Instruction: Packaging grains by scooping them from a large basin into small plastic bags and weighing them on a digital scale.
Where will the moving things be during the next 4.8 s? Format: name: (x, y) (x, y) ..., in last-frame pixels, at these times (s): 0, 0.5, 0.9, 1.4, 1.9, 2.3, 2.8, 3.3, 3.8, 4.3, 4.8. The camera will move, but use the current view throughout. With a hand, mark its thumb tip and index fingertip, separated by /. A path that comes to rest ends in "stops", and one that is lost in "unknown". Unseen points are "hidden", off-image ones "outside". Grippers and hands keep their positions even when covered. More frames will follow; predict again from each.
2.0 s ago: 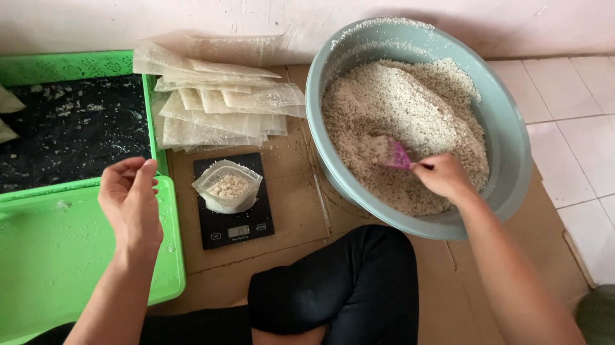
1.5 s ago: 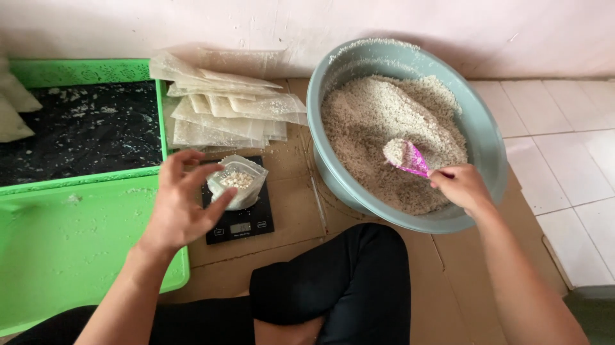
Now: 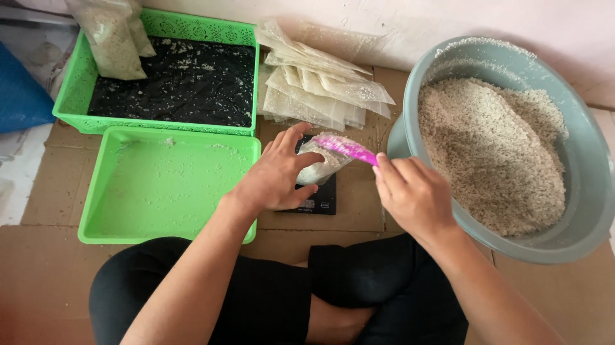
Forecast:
pink plastic scoop: (360, 153) (418, 146) (526, 168) (484, 180) (507, 194) (519, 175) (380, 148) (359, 154) (462, 152) (524, 193) (488, 194)
left hand: (313, 189)/(319, 162) (316, 175)/(326, 148) (297, 141)/(289, 108) (287, 155)/(292, 129) (288, 160)/(298, 133) (288, 159)/(298, 133) (295, 158)/(300, 134) (296, 158)/(301, 133) (291, 156)/(300, 132) (289, 155)/(281, 134) (289, 155)/(279, 133)
right hand: (379, 172)/(377, 165) (429, 168)/(420, 169) (536, 193)/(533, 189) (491, 195)/(491, 211) (520, 211)/(518, 211) (535, 198)/(531, 192) (393, 164)/(393, 157) (384, 171)/(379, 163) (468, 174)/(461, 170) (532, 207)/(537, 216) (505, 207)/(498, 215)

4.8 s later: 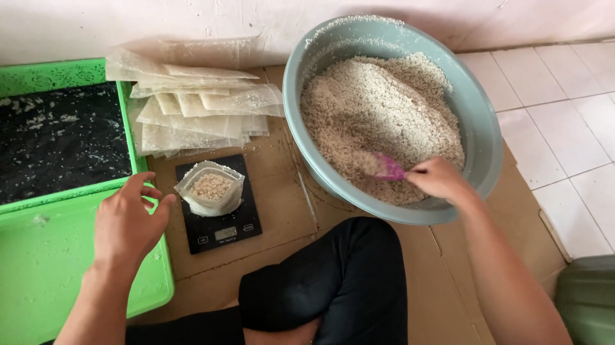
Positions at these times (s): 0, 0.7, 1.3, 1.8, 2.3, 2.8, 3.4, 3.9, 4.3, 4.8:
pink plastic scoop: (392, 170) (410, 160) (246, 174) (227, 186) (335, 142) (389, 144) (384, 158) (399, 153) (313, 160) (229, 179)
left hand: (170, 199)/(154, 177) (173, 203)/(166, 176) (177, 200)/(171, 171) (177, 198)/(167, 168) (171, 199)/(165, 171) (172, 203)/(167, 172) (173, 205)/(167, 175) (168, 203)/(162, 174) (173, 199)/(166, 171) (177, 196)/(167, 169)
right hand: (409, 178)/(406, 186) (430, 173)/(428, 174) (274, 181)/(273, 173) (267, 191)/(260, 185) (350, 165)/(345, 159) (404, 156)/(407, 162) (398, 173)/(400, 174) (419, 165)/(415, 165) (336, 176)/(335, 162) (261, 179)/(256, 174)

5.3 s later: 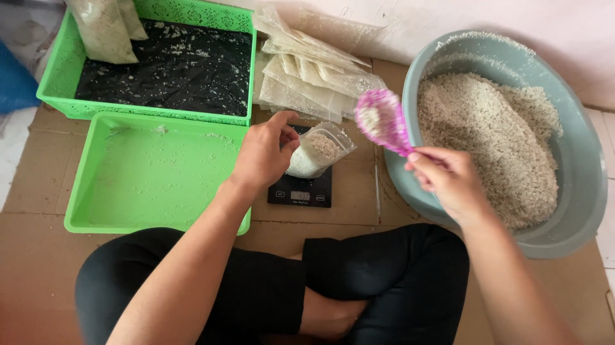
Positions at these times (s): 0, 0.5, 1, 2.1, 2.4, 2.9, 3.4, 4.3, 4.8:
pink plastic scoop: (397, 140) (465, 140) (375, 139) (368, 144) (384, 140) (500, 185) (472, 188) stops
left hand: (296, 144)/(298, 119) (294, 142)/(298, 118) (296, 143)/(297, 118) (295, 145)/(297, 118) (295, 145)/(297, 118) (295, 145)/(300, 127) (297, 148)/(299, 138) (289, 148)/(292, 150) (284, 148)/(288, 153)
right hand: (412, 158)/(406, 153) (472, 163)/(470, 147) (389, 151)/(389, 144) (384, 157)/(381, 148) (393, 157)/(396, 148) (507, 199)/(507, 200) (366, 164)/(368, 136) (357, 141)/(353, 143) (360, 141)/(356, 142)

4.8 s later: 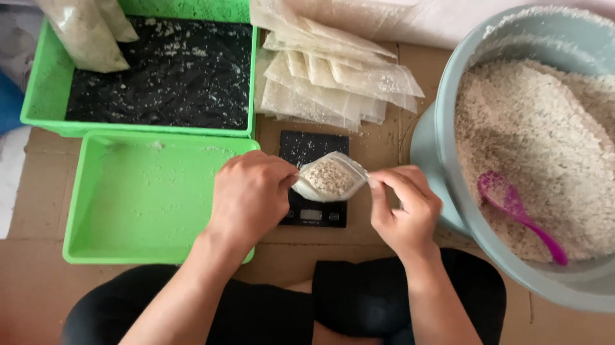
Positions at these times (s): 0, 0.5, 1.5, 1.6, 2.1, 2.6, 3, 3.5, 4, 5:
left hand: (283, 180)/(289, 185) (280, 179)/(283, 185) (291, 193)/(292, 118) (312, 208)/(306, 118) (328, 190)/(324, 122) (327, 186)/(330, 125) (303, 186)/(315, 142) (295, 183)/(307, 139) (295, 178)/(301, 139) (298, 178)/(308, 145)
right hand: (375, 175)/(371, 177) (365, 175)/(363, 175) (371, 183)/(382, 155) (348, 198)/(371, 142) (332, 185)/(339, 161) (336, 182)/(342, 157) (339, 185)/(343, 156) (339, 182)/(345, 153) (341, 180)/(351, 148) (342, 178)/(354, 145)

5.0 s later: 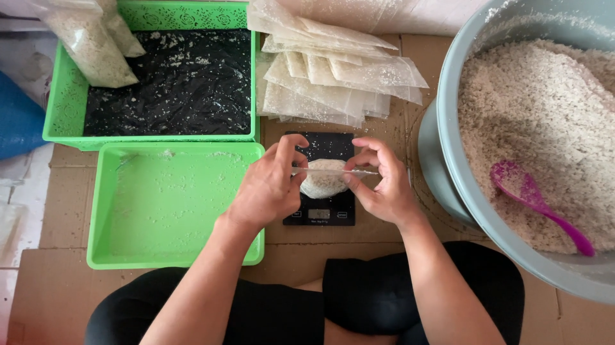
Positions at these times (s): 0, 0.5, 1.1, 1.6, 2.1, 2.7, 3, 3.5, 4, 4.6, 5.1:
left hand: (300, 178)/(306, 145) (306, 178)/(312, 147) (312, 178)/(321, 145) (318, 181)/(327, 154) (320, 185)/(330, 155) (317, 189)/(326, 147) (321, 184)/(331, 149) (321, 182)/(329, 139) (322, 180)/(332, 141) (324, 182)/(332, 144) (310, 183)/(323, 140)
right hand: (343, 176)/(353, 142) (340, 177)/(351, 143) (339, 179)/(350, 145) (339, 179)/(350, 145) (337, 182)/(345, 151) (330, 182)/(342, 150) (328, 184)/(342, 154) (358, 178)/(364, 151) (351, 178)/(361, 152) (344, 180)/(351, 151) (361, 177)/(367, 155)

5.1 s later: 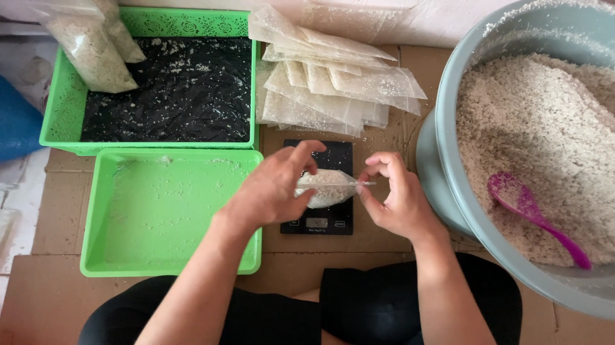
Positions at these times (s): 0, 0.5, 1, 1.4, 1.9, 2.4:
left hand: (310, 192)/(323, 150) (295, 184)/(304, 152) (294, 183)/(303, 149) (293, 185)/(305, 150) (305, 178)/(318, 158) (310, 183)/(319, 160)

